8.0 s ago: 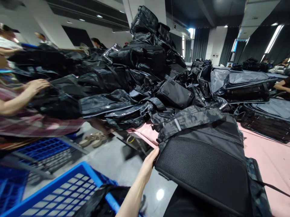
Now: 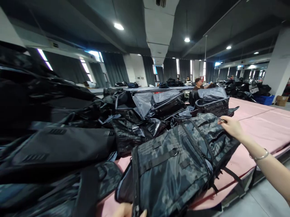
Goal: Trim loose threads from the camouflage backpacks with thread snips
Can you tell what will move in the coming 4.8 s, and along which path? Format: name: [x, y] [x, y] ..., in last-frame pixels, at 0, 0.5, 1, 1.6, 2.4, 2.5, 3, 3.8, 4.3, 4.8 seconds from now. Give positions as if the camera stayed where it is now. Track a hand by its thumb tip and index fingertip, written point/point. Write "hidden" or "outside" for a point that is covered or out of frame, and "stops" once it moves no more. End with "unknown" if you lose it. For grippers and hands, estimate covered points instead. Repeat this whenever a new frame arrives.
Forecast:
red-handled thread snips: [222, 121] [179, 139] [178, 143] [177, 153] [179, 146] [181, 144] [182, 145] [170, 138] [157, 147] [159, 142]
right hand: [221, 122]/[218, 123] [175, 142]/[176, 138] [172, 147]/[174, 140] [172, 159]/[174, 154] [174, 147]/[175, 145] [175, 146]/[176, 143] [176, 147]/[178, 144] [162, 143]/[164, 138] [150, 154]/[154, 148] [152, 144]/[154, 144]

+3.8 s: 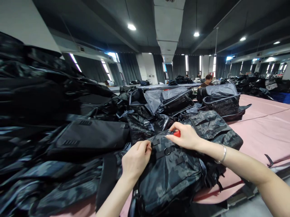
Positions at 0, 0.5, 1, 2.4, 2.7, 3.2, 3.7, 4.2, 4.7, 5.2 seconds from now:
red-handled thread snips: [174, 133] [163, 140] [165, 136] [167, 136] [167, 136] [165, 141] [168, 136] [167, 138] [163, 147] [163, 148]
left hand: [147, 145]/[149, 144] [148, 147]/[148, 146] [147, 148]/[147, 152] [148, 143]/[148, 142] [154, 143]/[154, 143] [151, 143]/[151, 144] [142, 141]/[145, 137] [136, 138]/[137, 141] [147, 159]/[147, 160] [133, 159]/[133, 165]
right hand: [166, 137]/[169, 133] [157, 146]/[161, 141] [158, 137]/[160, 137] [162, 137]/[166, 134] [163, 138]/[165, 135] [161, 144]/[164, 140] [162, 137]/[165, 134] [161, 140]/[164, 136] [157, 152]/[160, 148] [156, 154]/[159, 149]

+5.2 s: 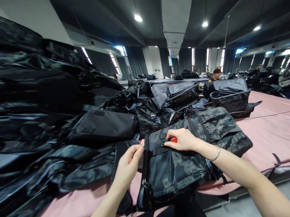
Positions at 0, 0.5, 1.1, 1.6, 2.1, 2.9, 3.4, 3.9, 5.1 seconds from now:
camouflage backpack: [190, 154] [190, 154] [190, 154] [190, 154] [190, 154] [187, 151] [184, 144] [183, 152] [173, 150]
red-handled thread snips: [171, 139] [171, 138] [170, 144] [169, 145] [171, 142] [233, 124] [246, 146] [234, 146] [217, 142]
left hand: [144, 147]/[144, 153] [157, 147]/[156, 152] [151, 148]/[151, 151] [144, 154]/[145, 155] [145, 156]/[147, 155] [155, 184]/[150, 169] unknown
right hand: [165, 145]/[168, 140] [165, 144]/[168, 139] [164, 150]/[166, 145] [163, 152]/[166, 147] [163, 148]/[166, 146] [231, 120]/[232, 120] [245, 141]/[239, 145] [231, 143]/[228, 139] [217, 139]/[215, 140]

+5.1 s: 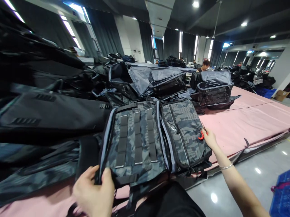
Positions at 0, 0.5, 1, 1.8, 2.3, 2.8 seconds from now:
camouflage backpack: [156, 142] [156, 141] [156, 139] [149, 145] stops
red-handled thread snips: [203, 132] [200, 127] [199, 124] [193, 175] [194, 181] [194, 169]
left hand: [110, 166]/[104, 166] [169, 175]/[169, 172] [171, 163]/[169, 164] [176, 171]/[177, 165] [178, 163]/[174, 160] [170, 166]/[170, 166]
right hand: [203, 129]/[200, 130] [201, 126]/[198, 127] [199, 122]/[198, 125] [196, 175]/[188, 170] [196, 179]/[188, 176] [192, 171]/[190, 166]

